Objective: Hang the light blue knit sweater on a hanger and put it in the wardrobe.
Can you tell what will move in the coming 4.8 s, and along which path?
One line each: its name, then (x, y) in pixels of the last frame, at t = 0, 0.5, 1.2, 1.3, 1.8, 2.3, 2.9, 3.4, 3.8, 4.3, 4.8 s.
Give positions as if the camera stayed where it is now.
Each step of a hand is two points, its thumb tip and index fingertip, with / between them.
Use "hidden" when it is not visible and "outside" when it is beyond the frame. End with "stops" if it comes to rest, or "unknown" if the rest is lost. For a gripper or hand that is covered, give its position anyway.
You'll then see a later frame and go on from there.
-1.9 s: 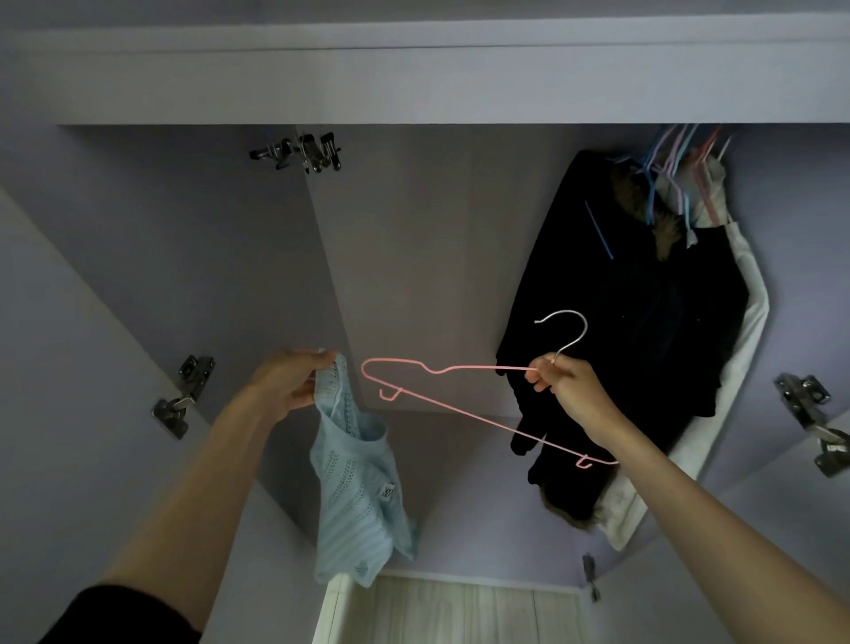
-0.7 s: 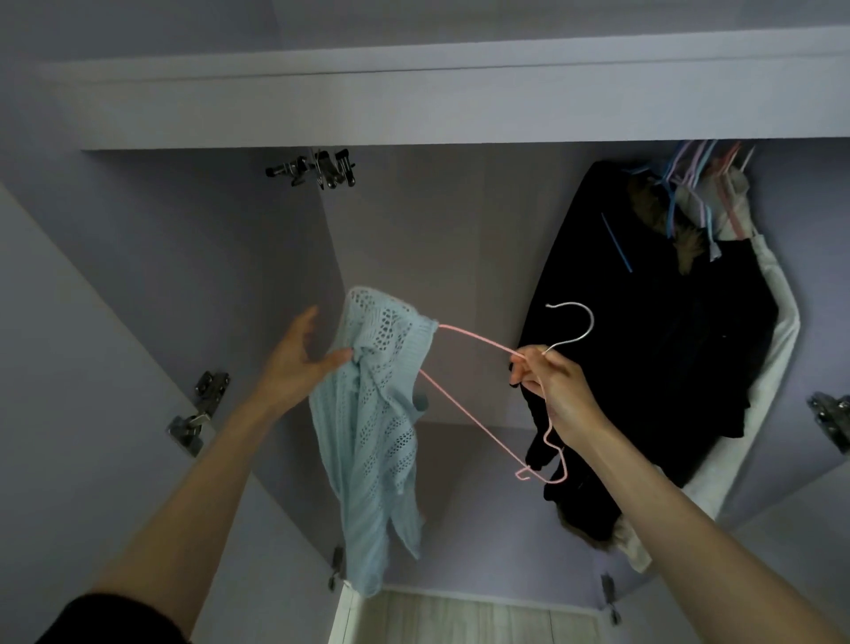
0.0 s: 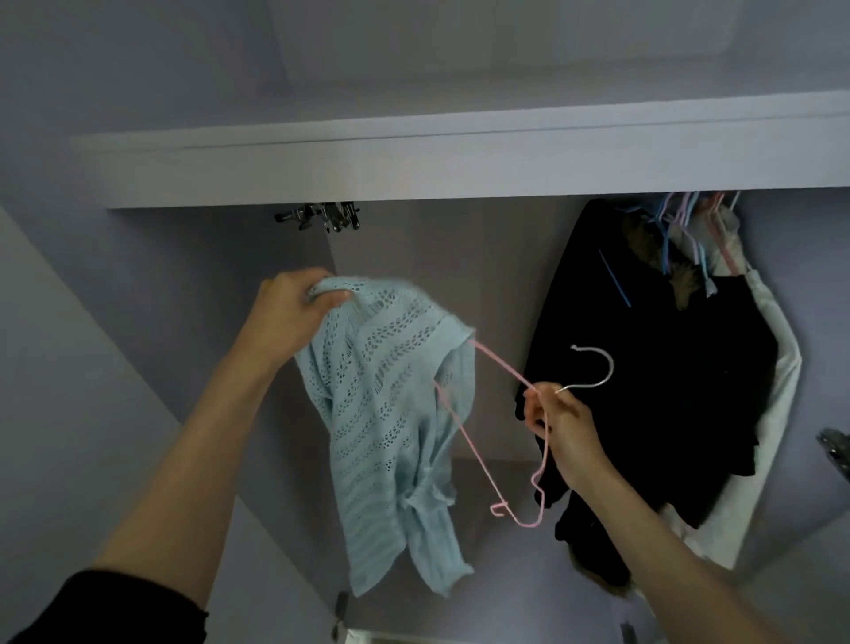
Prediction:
light blue knit sweater: (385, 425) (370, 451) (351, 479) (351, 479) (355, 483) (381, 520) (410, 481) (411, 490) (416, 487) (417, 479) (415, 478)
pink wire hanger: (502, 405) (461, 388) (429, 363) (429, 358) (433, 339) (379, 372) (392, 364) (392, 363) (386, 354) (409, 381) (429, 352)
left hand: (350, 289)/(346, 291) (339, 295)/(334, 290) (361, 341)/(366, 341) (356, 339)/(363, 339) (349, 336)/(357, 334) (303, 373)/(309, 370) (315, 372)/(323, 366) (316, 370)/(324, 365) (313, 365)/(320, 359) (333, 376)/(344, 373) (352, 341)/(354, 333)
right hand: (535, 388)/(523, 399) (490, 371)/(479, 382) (440, 349)/(441, 330) (455, 365)/(457, 331) (409, 461)/(412, 423) (545, 444)/(547, 443) (583, 402)/(582, 403) (583, 392)/(580, 393) (587, 399)/(584, 401) (577, 358)/(586, 368) (530, 373)/(526, 333)

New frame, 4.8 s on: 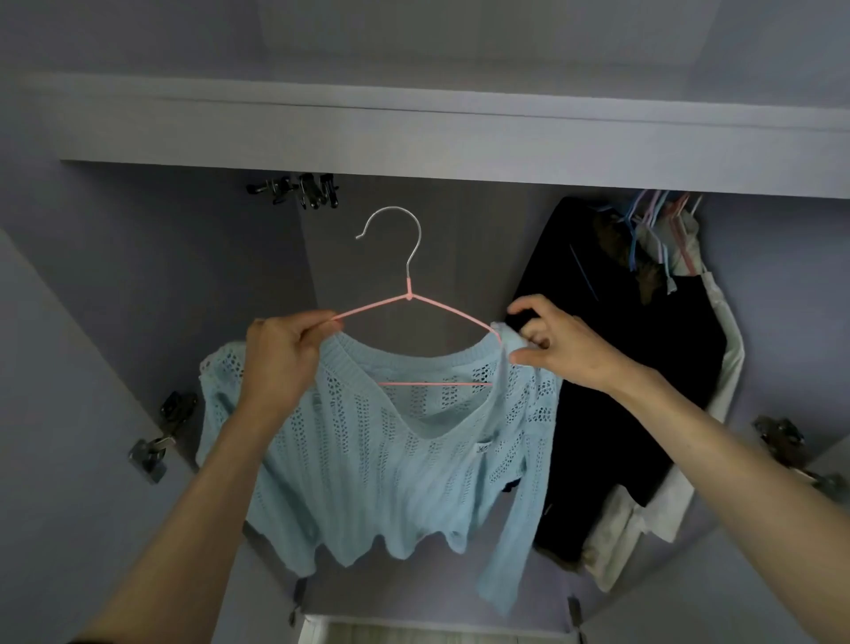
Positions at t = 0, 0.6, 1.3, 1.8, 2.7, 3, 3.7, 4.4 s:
light blue knit sweater: (392, 458) (436, 450) (448, 454) (455, 460) (459, 447) (458, 446) (463, 448) (473, 478)
pink wire hanger: (409, 335) (459, 324) (488, 331) (496, 338) (488, 323) (484, 324) (469, 320) (515, 362)
left hand: (331, 320)/(334, 313) (325, 334)/(329, 331) (343, 325)/(354, 332) (302, 326)/(317, 331) (356, 326)/(364, 322) (349, 336)/(359, 334) (339, 340)/(353, 335) (382, 358)/(392, 352)
right hand: (506, 358)/(504, 320) (551, 331)/(542, 330) (579, 346)/(572, 345) (587, 354)/(577, 351) (614, 364)/(607, 337) (605, 340)/(598, 326) (612, 313)/(606, 300) (520, 328)/(515, 348)

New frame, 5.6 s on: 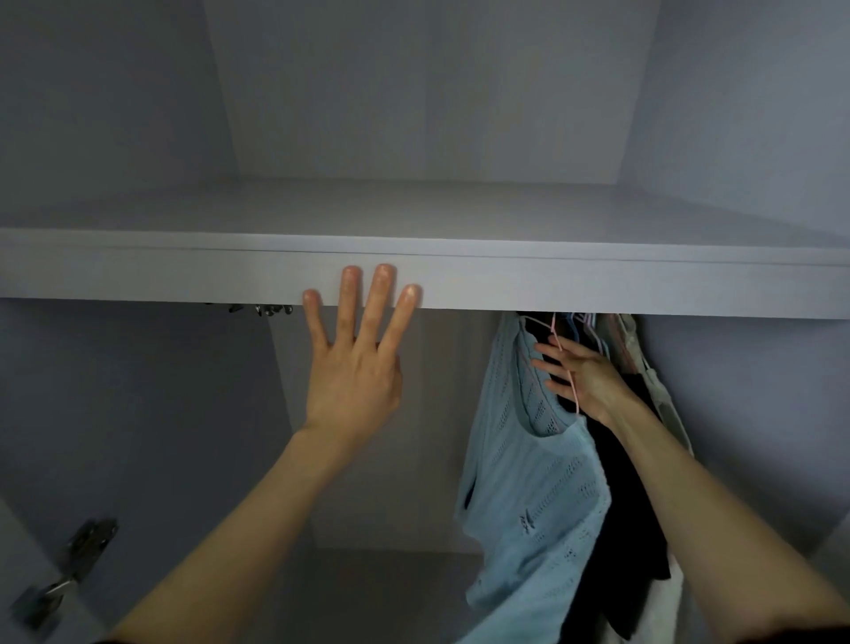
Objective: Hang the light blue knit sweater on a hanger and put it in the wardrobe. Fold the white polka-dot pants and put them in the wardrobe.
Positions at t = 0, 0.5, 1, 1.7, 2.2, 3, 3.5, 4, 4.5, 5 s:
light blue knit sweater: (534, 491) (510, 472) (529, 481) (515, 514) hidden hidden hidden hidden hidden hidden
left hand: (382, 349)/(401, 274) (384, 352)/(401, 275) (374, 362)/(397, 273) outside unknown
right hand: (555, 354)/(547, 339) (541, 327)/(538, 313) (574, 341)/(570, 335) outside unknown

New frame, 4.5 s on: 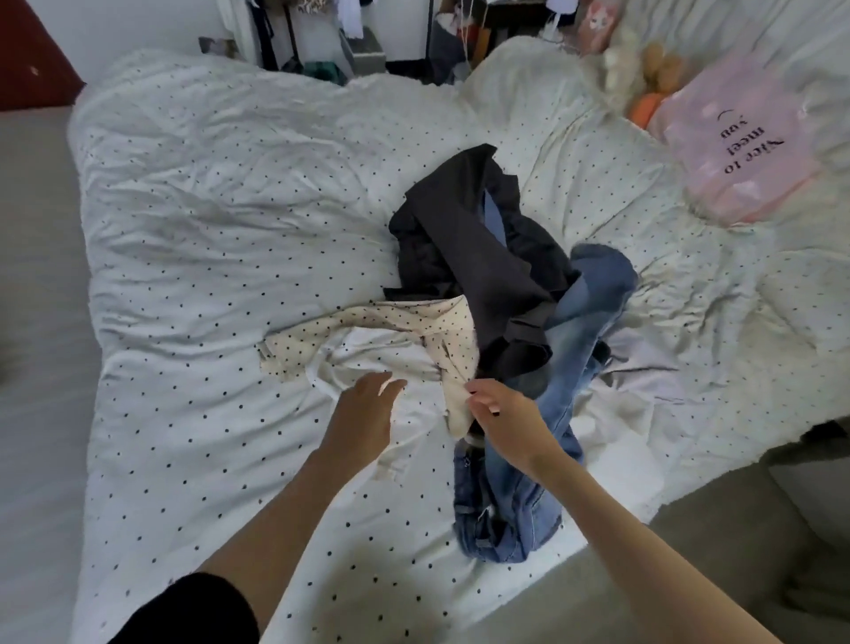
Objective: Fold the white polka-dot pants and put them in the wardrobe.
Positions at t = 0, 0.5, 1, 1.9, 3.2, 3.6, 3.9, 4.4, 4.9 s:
white polka-dot pants: (379, 378) (390, 382) (427, 327) (436, 294) (401, 288) (436, 275) (453, 266) (463, 218) (460, 231)
left hand: (382, 402)/(401, 366) (388, 369)/(401, 359) (425, 178)/(451, 168) (396, 249)/(382, 214) (440, 283)/(429, 256) (463, 187)/(469, 197) (499, 136)/(501, 141) (378, 108)/(396, 119) (373, 42)/(401, 12)
right hand: (475, 400)/(462, 386) (434, 379)/(432, 347) (475, 204)/(484, 225) (443, 194)/(430, 168) (500, 252)/(512, 265) (505, 222)/(505, 173) (553, 151)/(536, 143) (644, 1)/outside (607, 44)/(593, 59)

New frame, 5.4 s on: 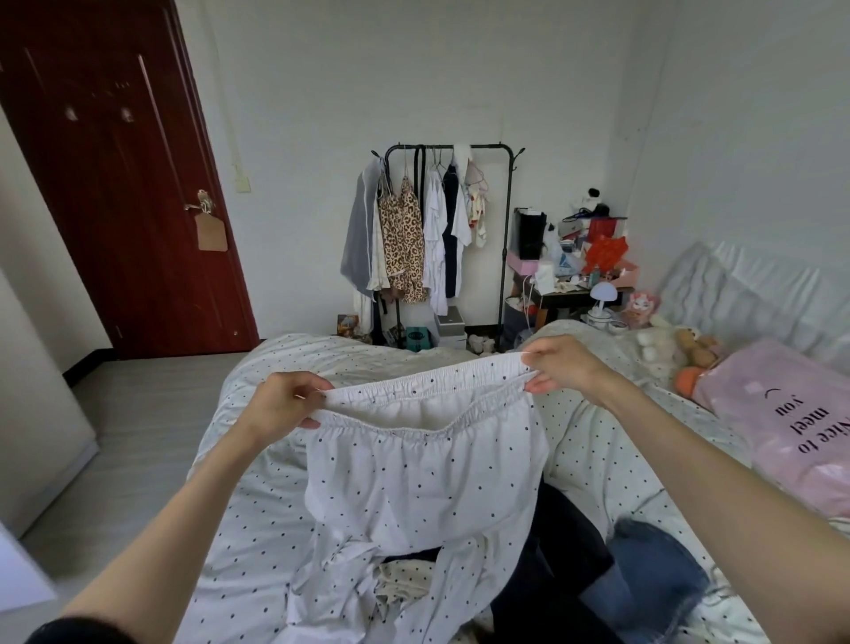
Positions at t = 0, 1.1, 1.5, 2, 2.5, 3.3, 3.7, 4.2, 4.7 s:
white polka-dot pants: (425, 485) (416, 195) (438, 207) (444, 394) (437, 469) (439, 473) (439, 518) (438, 555) (455, 508)
left hand: (317, 395)/(330, 393) outside outside (335, 304)/(348, 277) (337, 351)/(339, 343) (339, 367)/(310, 372) (396, 424)/(391, 427) (436, 429)/(444, 434) (423, 405)/(433, 361)
right hand: (523, 360)/(512, 355) outside outside (538, 256)/(529, 231) (540, 364)/(530, 360) (551, 336)/(558, 334) (485, 404)/(490, 407) (447, 439)/(435, 423) (502, 381)/(479, 363)

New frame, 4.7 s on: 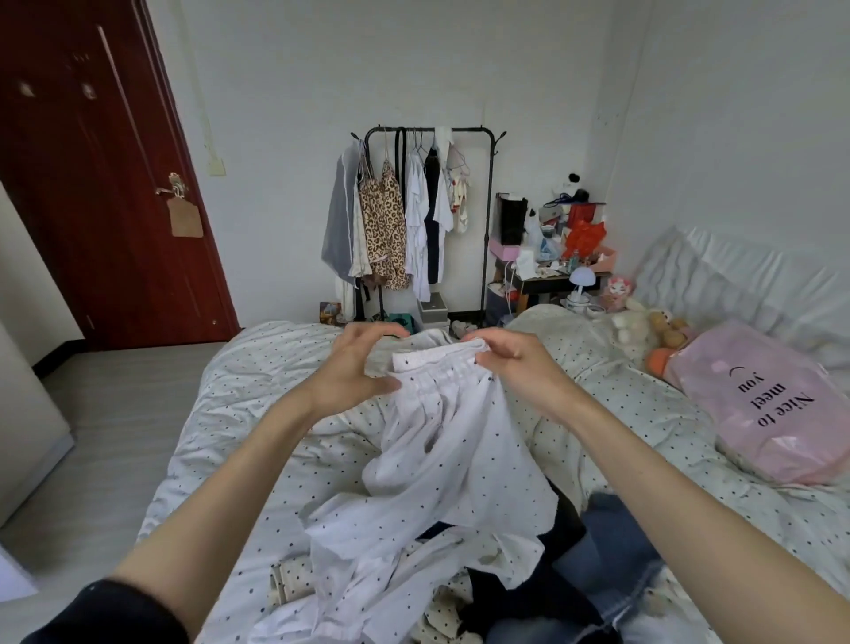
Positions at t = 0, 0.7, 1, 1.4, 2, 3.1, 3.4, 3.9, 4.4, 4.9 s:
white polka-dot pants: (432, 478) (487, 362) (479, 372) (451, 349) (455, 378) (448, 336) (518, 148) (471, 351) (416, 526) (360, 600)
left hand: (401, 382)/(410, 339) (461, 288)/(456, 255) (448, 294)/(430, 264) (418, 215)/(394, 168) (444, 224)/(410, 225) (300, 184)/(291, 194) (287, 44)/(283, 70) (285, 236)/(279, 262) (246, 454)/(229, 478) (165, 632)/outside
right hand: (478, 357)/(455, 340) (524, 207)/(503, 184) (524, 223)/(504, 205) (512, 181)/(498, 157) (473, 224)/(478, 191) (521, 263)/(517, 271) outside (548, 277)/(554, 281) (489, 437)/(487, 435) (392, 481)/(394, 492)

